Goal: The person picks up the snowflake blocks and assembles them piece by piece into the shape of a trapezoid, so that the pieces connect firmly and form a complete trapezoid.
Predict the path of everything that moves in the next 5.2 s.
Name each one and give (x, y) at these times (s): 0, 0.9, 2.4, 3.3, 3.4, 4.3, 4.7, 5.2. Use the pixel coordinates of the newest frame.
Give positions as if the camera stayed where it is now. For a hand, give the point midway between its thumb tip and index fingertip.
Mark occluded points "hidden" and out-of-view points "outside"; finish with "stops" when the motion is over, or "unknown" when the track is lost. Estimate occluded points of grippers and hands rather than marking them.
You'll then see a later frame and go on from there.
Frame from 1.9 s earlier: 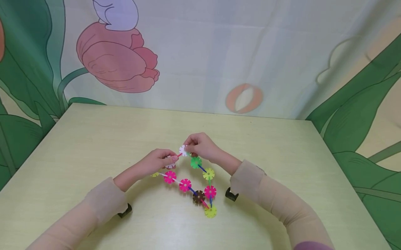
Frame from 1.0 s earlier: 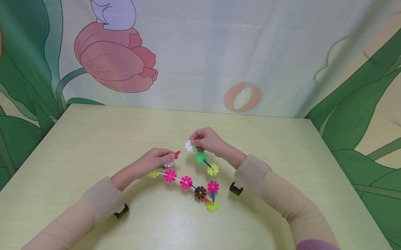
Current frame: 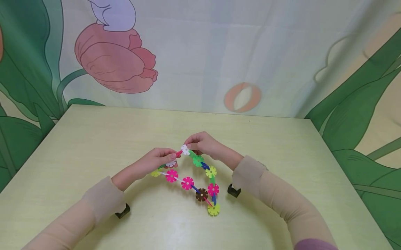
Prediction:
multicolored snowflake block assembly: (188, 183) (189, 182) (185, 184) (191, 185) (191, 185) (190, 187) (191, 190) (197, 196)
left hand: (181, 154) (182, 153) (179, 157) (183, 161) (183, 161) (173, 170) (176, 173) (183, 171)
right hand: (187, 145) (186, 143) (188, 144) (187, 147) (187, 148) (207, 152) (208, 171) (211, 163)

